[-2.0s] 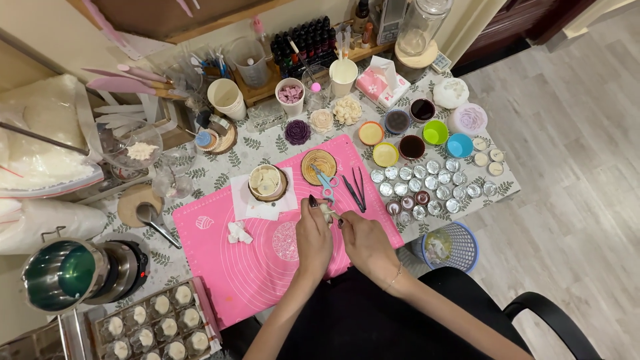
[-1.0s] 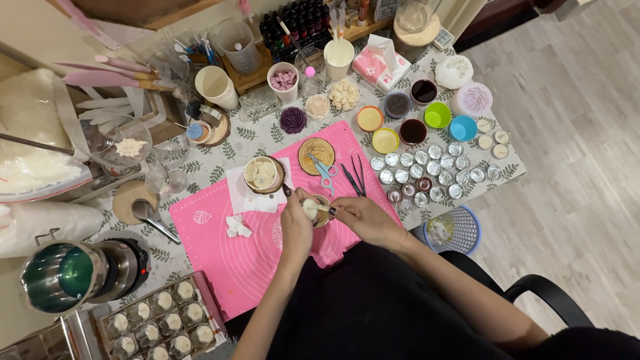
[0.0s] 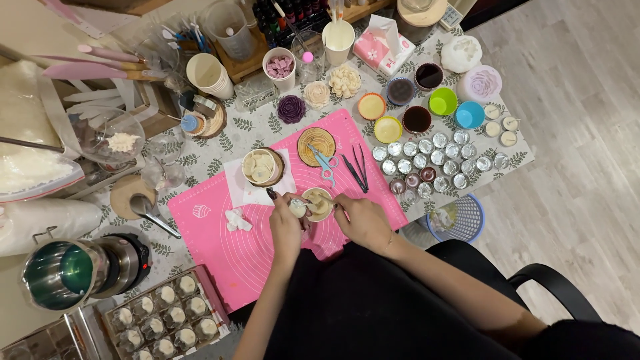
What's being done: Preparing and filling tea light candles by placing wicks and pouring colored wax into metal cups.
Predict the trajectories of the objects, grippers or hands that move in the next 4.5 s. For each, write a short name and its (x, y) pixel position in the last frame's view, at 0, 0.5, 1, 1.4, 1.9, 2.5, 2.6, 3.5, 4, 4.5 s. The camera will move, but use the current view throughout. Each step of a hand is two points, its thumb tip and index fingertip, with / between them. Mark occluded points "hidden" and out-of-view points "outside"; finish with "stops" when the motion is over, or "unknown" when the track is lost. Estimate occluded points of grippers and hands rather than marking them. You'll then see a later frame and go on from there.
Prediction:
wooden stick: (326, 200) (323, 205) (323, 204) (325, 202) (325, 196) (317, 191) (316, 191) (322, 203) (325, 201) (330, 205)
metal tea light cup: (297, 207) (308, 211) (313, 211) (313, 210) (312, 202) (314, 209) (314, 210) (314, 210) (315, 205) (316, 204)
left hand: (276, 193)/(305, 205) (284, 189)/(316, 202) (291, 187)/(321, 201) (295, 179)/(325, 202) (302, 184)/(309, 199) (291, 186)/(325, 201) (294, 189)/(323, 202) (294, 191)/(313, 206) (305, 190)/(309, 197) (310, 191)/(308, 196)
right hand: (337, 210)/(336, 204) (337, 212)/(333, 206) (337, 206)/(332, 204) (338, 204)/(330, 201) (339, 198)/(334, 192) (321, 203)/(317, 195) (321, 204)/(316, 195) (342, 209)/(328, 196) (343, 215)/(333, 200) (354, 214)/(340, 203)

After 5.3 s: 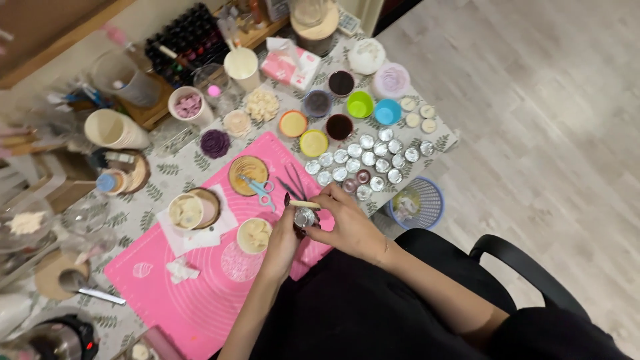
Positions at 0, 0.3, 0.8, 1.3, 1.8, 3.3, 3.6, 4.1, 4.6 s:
wooden stick: (305, 204) (352, 177) (412, 143) (456, 117) (452, 113) (241, 232) (238, 239) (239, 237) (245, 233)
metal tea light cup: (304, 217) (361, 178) (420, 139) stops
metal tea light cup: (428, 125) (428, 125) (428, 125) (428, 125) (449, 123) (227, 239) (218, 245) (221, 248) (226, 245)
left hand: (287, 205)/(311, 210) (315, 184)/(324, 180) (295, 202)/(301, 197) (291, 206)/(291, 196) (282, 203)/(282, 193) (218, 241)/(218, 225) (211, 243)/(224, 230) (211, 240)/(233, 231) (219, 239)/(241, 231)
right hand: (307, 232)/(309, 200) (358, 191)/(360, 168) (419, 144)/(430, 136) (447, 135)/(449, 129) (448, 126)/(450, 127) (254, 242)/(259, 241) (247, 242)/(245, 237) (247, 240)/(248, 240) (254, 237)/(251, 237)

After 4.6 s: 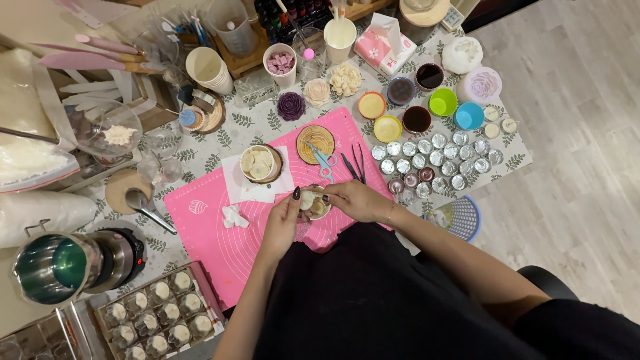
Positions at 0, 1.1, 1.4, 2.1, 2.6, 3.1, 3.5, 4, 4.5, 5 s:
wooden stick: (319, 194) (330, 192) (330, 195) (323, 190) (326, 194) (332, 196) (337, 198) (343, 199) (359, 193) (446, 164)
metal tea light cup: (306, 199) (313, 196) (309, 197) (310, 197) (308, 199) (310, 200) (314, 193) (310, 196) (344, 194) (486, 153)
left hand: (297, 193)/(315, 192) (313, 203)/(314, 180) (307, 198)/(310, 182) (300, 191)/(314, 189) (297, 191)/(310, 195) (302, 188)/(313, 187) (309, 189)/(311, 181) (306, 189)/(309, 182) (329, 184)/(345, 179) (354, 169)/(361, 165)
right hand: (328, 200)/(322, 199) (342, 192)/(332, 186) (343, 196)/(335, 183) (340, 201)/(328, 185) (341, 202)/(333, 192) (337, 199)/(319, 183) (338, 192)/(318, 190) (362, 207)/(347, 190) (357, 212)/(361, 177) (476, 157)/(494, 142)

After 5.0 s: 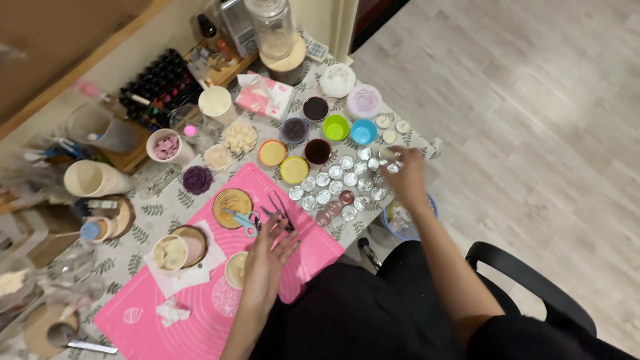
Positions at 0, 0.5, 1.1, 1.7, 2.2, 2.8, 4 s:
wooden stick: (356, 186) (411, 142) (414, 141) (412, 126) (415, 133) (407, 127) (399, 117)
metal tea light cup: (389, 161) (402, 148) stops
left hand: (263, 229)/(276, 217) (265, 223)/(271, 213) (270, 227)/(273, 218) (252, 233)/(262, 224) (250, 237)/(259, 227) (257, 237)/(261, 228) (260, 236)/(263, 226)
right hand: (382, 168)/(392, 149) (405, 147)/(413, 139) (414, 144)/(419, 148) (406, 136)/(413, 123) (411, 141)/(413, 126) (411, 136)/(415, 131) (404, 125)/(412, 124)

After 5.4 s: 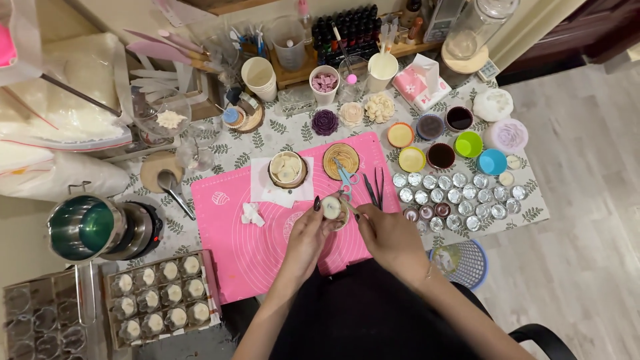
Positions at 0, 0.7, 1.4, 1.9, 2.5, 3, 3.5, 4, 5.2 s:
left hand: (320, 208)/(337, 206) (319, 206)/(328, 193) (316, 204)/(330, 206) (318, 204)/(330, 196) (321, 216)/(325, 196) (331, 223)/(335, 199) (332, 220)/(336, 199) (331, 221)/(333, 198) (327, 214)/(335, 198)
right hand: (360, 219)/(359, 215) (345, 220)/(349, 218) (345, 216)/(342, 209) (347, 211)/(341, 207) (352, 215)/(348, 208) (356, 215)/(353, 206) stops

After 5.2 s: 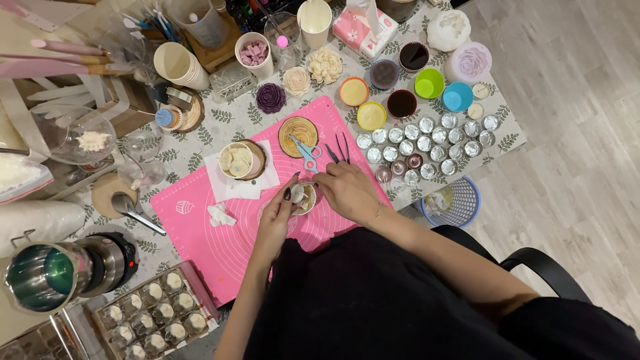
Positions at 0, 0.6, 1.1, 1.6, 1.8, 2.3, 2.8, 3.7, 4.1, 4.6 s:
wooden stick: (307, 182) (306, 179) (302, 184) (298, 188) (300, 184) (306, 182) (333, 185) (456, 147) (502, 133) (466, 105)
metal tea light cup: (296, 192) (296, 193) (286, 191) (291, 196) (293, 196) (287, 193) (283, 188) (436, 152) (489, 142) hidden
left hand: (290, 196)/(296, 177) (295, 200)/(300, 176) (284, 194)/(288, 176) (282, 190)/(294, 187) (285, 193)/(290, 184) (281, 190)/(284, 180) (281, 188)/(284, 177) (315, 157)/(336, 154) (288, 152)/(306, 145) (289, 155)/(305, 148)
right hand: (322, 188)/(316, 181) (326, 183)/(308, 178) (330, 190)/(315, 183) (316, 195)/(301, 181) (317, 193)/(300, 181) (321, 193)/(312, 187) (353, 191)/(334, 181) (425, 154)/(432, 144) (485, 143)/(500, 138) (456, 118)/(471, 119)

